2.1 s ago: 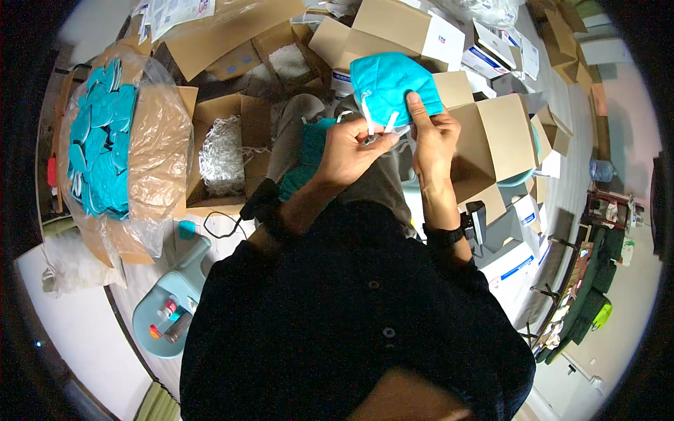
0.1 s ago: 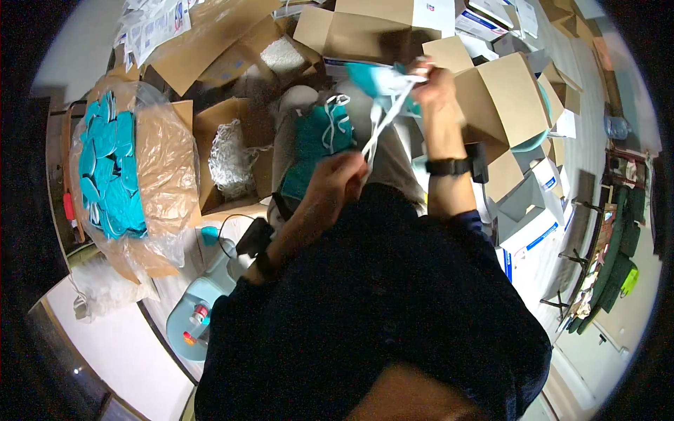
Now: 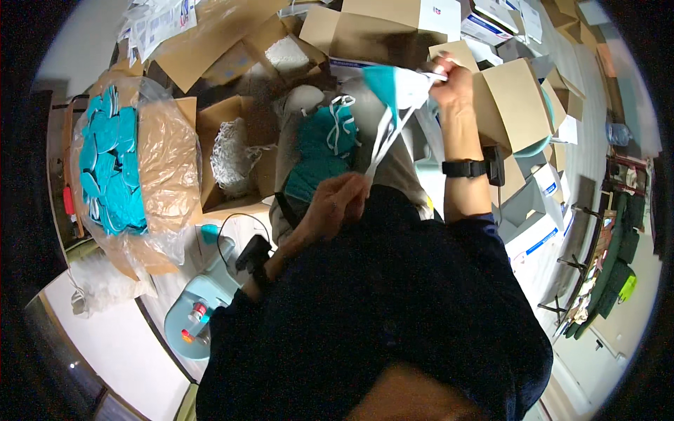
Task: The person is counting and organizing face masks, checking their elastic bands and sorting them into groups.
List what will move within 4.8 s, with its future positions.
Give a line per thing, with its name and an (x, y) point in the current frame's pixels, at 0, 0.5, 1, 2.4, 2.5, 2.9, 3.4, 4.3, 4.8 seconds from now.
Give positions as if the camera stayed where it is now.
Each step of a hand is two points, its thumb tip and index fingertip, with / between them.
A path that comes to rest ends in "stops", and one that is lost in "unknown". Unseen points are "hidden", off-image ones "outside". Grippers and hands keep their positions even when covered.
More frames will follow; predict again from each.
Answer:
bunch of teal face masks: (392, 88) (374, 80) (388, 129) (408, 113) (413, 120) (405, 130) (405, 125) (375, 129) (382, 125)
teal face mask: (331, 126) (331, 126) (335, 125) (378, 63) (377, 62) (373, 58) (368, 69) (349, 105) (354, 91)
left hand: (360, 171)/(365, 191) (289, 133)/(304, 136) (324, 122)/(316, 113) (350, 86)/(340, 86) (354, 86)/(342, 87) (388, 111)/(386, 97) (310, 93)/(319, 105) (361, 118)/(364, 138) (366, 128)/(368, 144)
right hand: (444, 54)/(446, 56) (434, 77)/(425, 82) (418, 114)/(414, 110) (427, 71)/(417, 78) (427, 70)/(417, 77) (422, 61)/(412, 73) (408, 76)/(402, 87) (375, 83)/(366, 86) (401, 60)/(402, 57)

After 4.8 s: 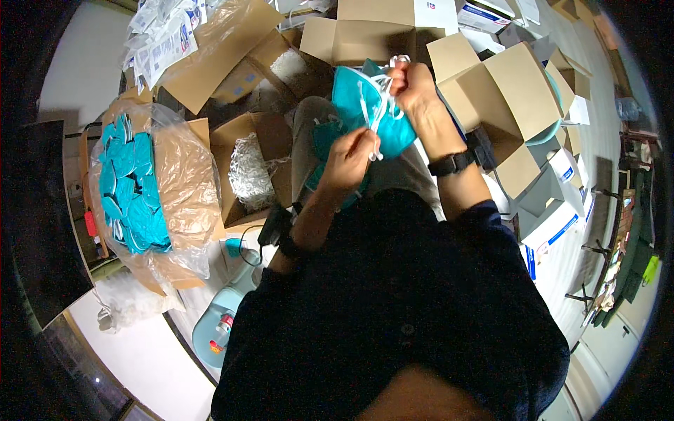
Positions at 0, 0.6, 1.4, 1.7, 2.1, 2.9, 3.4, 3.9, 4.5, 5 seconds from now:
bunch of teal face masks: (392, 131) (407, 114) (357, 88) (406, 134) (395, 130) (395, 134) (403, 119) (377, 91) (378, 99) (348, 113)
teal face mask: (326, 139) (326, 139) (355, 133) (361, 68) (359, 57) (362, 55) (327, 104) (355, 117) hidden hidden
left hand: (373, 137)/(377, 152) (294, 134)/(304, 141) (340, 124)/(340, 118) (311, 98)/(311, 99) (343, 99)/(339, 97) (370, 116)/(372, 129) (300, 108)/(330, 121) (362, 132)/(366, 151) (364, 162)/(365, 182) (333, 137)/(346, 143)
right hand: (403, 63)/(404, 61) (431, 77)/(413, 78) (366, 129)/(371, 109) (405, 65)/(410, 85) (406, 59)/(410, 79) (403, 60)/(410, 76) (418, 68)/(411, 74) (360, 119)/(352, 112) (420, 59)/(416, 53) (374, 83)/(362, 88)

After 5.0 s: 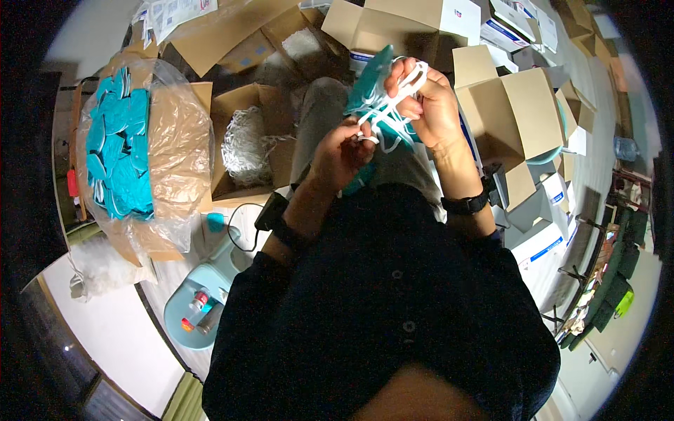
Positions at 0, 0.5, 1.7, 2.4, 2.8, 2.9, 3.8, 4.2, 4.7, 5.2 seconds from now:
bunch of teal face masks: (377, 97) (377, 102) (400, 133) (413, 133) (422, 131) (425, 114) (386, 119) (367, 107) (381, 85) (374, 107)
teal face mask: (356, 177) (356, 178) (376, 93) (388, 90) (393, 97) (372, 103) (411, 83) hidden hidden hidden
left hand: (350, 119)/(363, 127) (355, 126)/(364, 129) (350, 95)/(343, 95) (378, 139)/(379, 134) (293, 98)/(322, 110) (318, 97)/(340, 117) (388, 127)/(388, 137) (380, 138)/(380, 152) (355, 163)/(356, 176) (328, 110)/(331, 109)
right hand: (409, 73)/(398, 75) (419, 68)/(399, 81) (404, 86)/(408, 101) (412, 77)/(406, 85) (412, 86)/(414, 94) (426, 81)/(429, 87) (407, 92)/(400, 92) (409, 68)/(405, 57) (415, 31)/(413, 30) (422, 64)/(411, 66)

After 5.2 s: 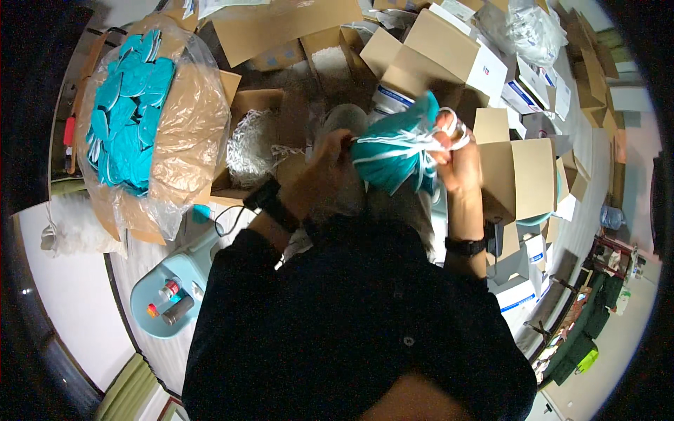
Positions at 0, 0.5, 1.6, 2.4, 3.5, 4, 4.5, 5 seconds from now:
bunch of teal face masks: (398, 149) (394, 130) (404, 191) (384, 202) stops
teal face mask: hidden hidden (327, 118) (393, 115) (409, 108) (398, 143) (396, 116) (401, 140)
left hand: (348, 138)/(351, 138) (322, 45)/(325, 52) (325, 121)/(323, 119) (396, 139)/(393, 130) (372, 112)/(388, 112) (381, 148)/(379, 144) (377, 129)/(378, 118) (378, 143)/(395, 143)
right hand: (452, 121)/(444, 122) (395, 199)/(383, 178) (357, 226)/(352, 206) (396, 156)/(404, 154) (403, 144)/(408, 141) (444, 135)/(444, 137) (411, 150)/(404, 152) (434, 146)/(436, 127)

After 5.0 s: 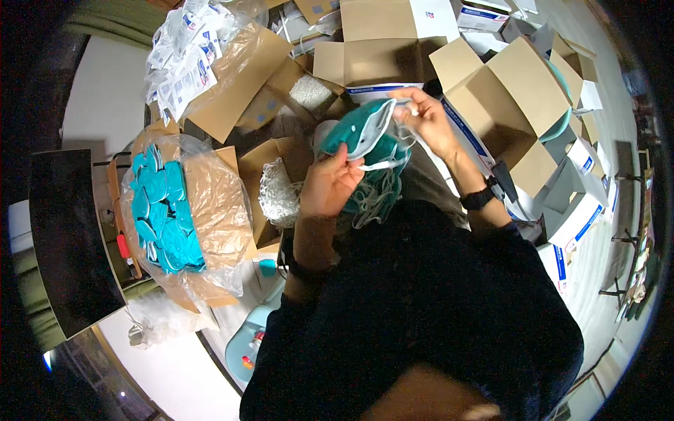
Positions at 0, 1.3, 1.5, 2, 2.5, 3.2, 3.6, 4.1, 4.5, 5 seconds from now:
teal face mask: (360, 131) (330, 118) (328, 125) (298, 191) (344, 219) (337, 219) (342, 218) (335, 206) (345, 207) (344, 218)
teal face mask: hidden hidden hidden hidden (338, 181) (332, 157) (343, 158) (311, 133) (312, 155) (326, 142)
left hand: (337, 146)/(354, 137) (335, 136)/(328, 132) (318, 142)/(313, 142) (278, 177)/(281, 167) (333, 195)/(328, 198) (331, 175)/(323, 170) (329, 179)/(326, 179) (319, 163)/(317, 154) (324, 170)/(324, 159) (331, 169)/(333, 164)
right hand: (395, 117)/(390, 100) (351, 142)/(357, 142) (364, 136)/(367, 137) (370, 156)/(373, 149) (355, 175)/(358, 173) (348, 180)/(347, 177) (367, 153)/(364, 152) (352, 143)/(351, 136) (357, 145)/(362, 140) (347, 154)/(340, 143)

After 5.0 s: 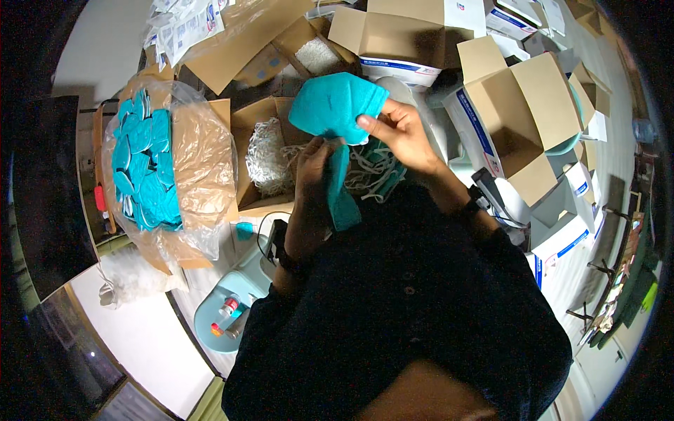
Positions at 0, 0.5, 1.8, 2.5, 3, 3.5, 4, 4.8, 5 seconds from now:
teal face mask: (341, 192) (347, 181) (370, 198) (331, 165) (279, 186) (347, 201) stops
teal face mask: (337, 106) (348, 102) (382, 131) (330, 110) (289, 166) (357, 189) stops
teal face mask: hidden hidden hidden hidden hidden (389, 136) (381, 128) (355, 107) (355, 120)
left hand: (335, 137)/(338, 133) (345, 134)/(342, 124) (365, 144)/(360, 149) (305, 128)/(305, 130) (263, 144)/(277, 144) (371, 151)/(363, 144) (381, 144)/(373, 144) (358, 133)/(353, 134) (359, 139)/(354, 140)
right hand: (361, 124)/(354, 110) (362, 124)/(357, 120) (423, 66)/(419, 66) (356, 156)/(360, 154) (384, 148)/(379, 141) (410, 128)/(392, 118) (388, 111)/(382, 103) (374, 134)/(376, 130) (383, 109)/(382, 108)

